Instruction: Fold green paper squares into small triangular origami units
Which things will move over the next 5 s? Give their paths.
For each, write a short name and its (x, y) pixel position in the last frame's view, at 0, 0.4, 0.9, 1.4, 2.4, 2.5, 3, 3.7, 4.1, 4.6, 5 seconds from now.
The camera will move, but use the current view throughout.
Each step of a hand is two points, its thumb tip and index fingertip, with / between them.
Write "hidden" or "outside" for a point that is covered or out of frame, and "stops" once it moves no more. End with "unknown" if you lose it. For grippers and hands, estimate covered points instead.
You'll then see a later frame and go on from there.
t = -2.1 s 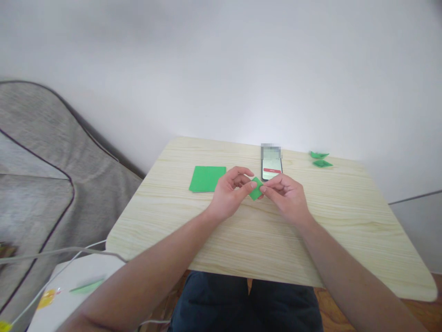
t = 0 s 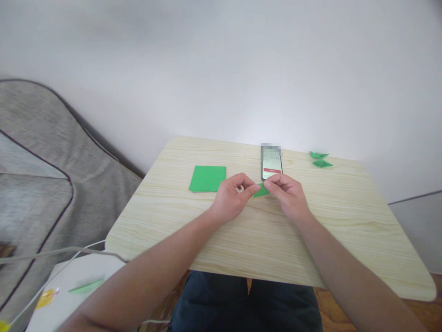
left hand: (261, 186)/(255, 192) (261, 185)/(252, 193) (261, 184)/(252, 190) (254, 177)/(247, 185) (251, 184)/(254, 175) (252, 186)/(258, 178) (256, 185)/(254, 184) (257, 185)/(255, 183) (255, 184)/(256, 183) (255, 186)/(256, 186) (254, 185)/(256, 186)
right hand: (265, 184)/(265, 186) (265, 184)/(264, 186) (258, 192)/(256, 196) (264, 185)/(263, 192) (267, 184)/(266, 189) (267, 184)/(268, 190) (269, 183)/(266, 179) (263, 187)/(268, 186) (267, 187)/(269, 185) (268, 187)/(269, 186) (265, 183)/(262, 187)

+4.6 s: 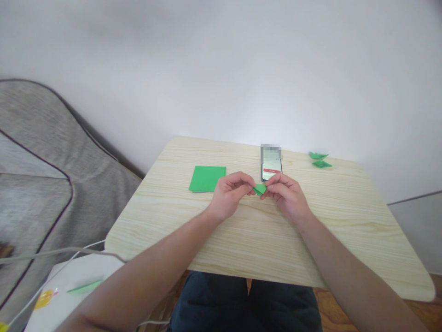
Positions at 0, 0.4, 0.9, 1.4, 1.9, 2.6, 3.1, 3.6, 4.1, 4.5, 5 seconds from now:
right hand: (267, 187)/(268, 186) (264, 183)/(261, 188) (265, 184)/(263, 186) (267, 181)/(265, 184) (268, 180)/(263, 179) (268, 181)/(267, 180) (267, 181)/(266, 181) (267, 181)/(267, 181) (265, 183)/(261, 181) stops

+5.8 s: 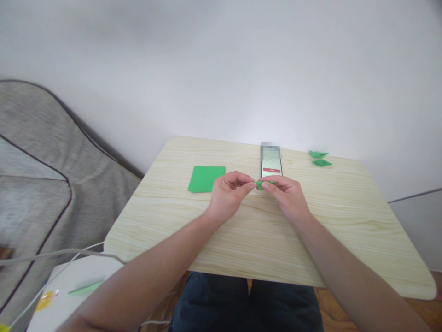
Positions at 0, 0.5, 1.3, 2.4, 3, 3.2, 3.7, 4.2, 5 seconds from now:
small folded green origami paper: (259, 184) (259, 185) (255, 185) (253, 177) (255, 177) (258, 178) (259, 179) (258, 179) (260, 183)
left hand: (258, 185)/(252, 184) (258, 186)/(253, 186) (255, 182)/(252, 179) (253, 178)/(249, 187) (255, 180)/(251, 189) (256, 185)/(255, 188) (255, 185)/(255, 188) stops

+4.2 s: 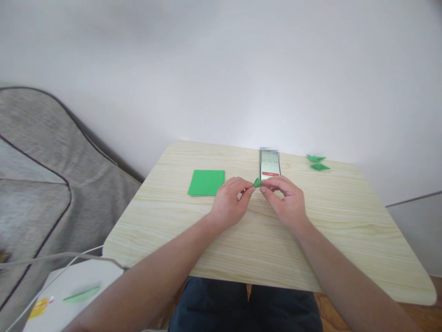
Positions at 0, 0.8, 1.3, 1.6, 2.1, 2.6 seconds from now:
left hand: (253, 190)/(254, 193) (251, 188)/(255, 186) (253, 188)/(255, 183) (256, 190)/(255, 181) (253, 190)/(256, 182) (253, 189)/(253, 187)
right hand: (264, 188)/(262, 183) (264, 188)/(263, 192) (266, 186)/(259, 195) (265, 184)/(260, 194) (258, 192)/(260, 184) (256, 195)/(260, 190)

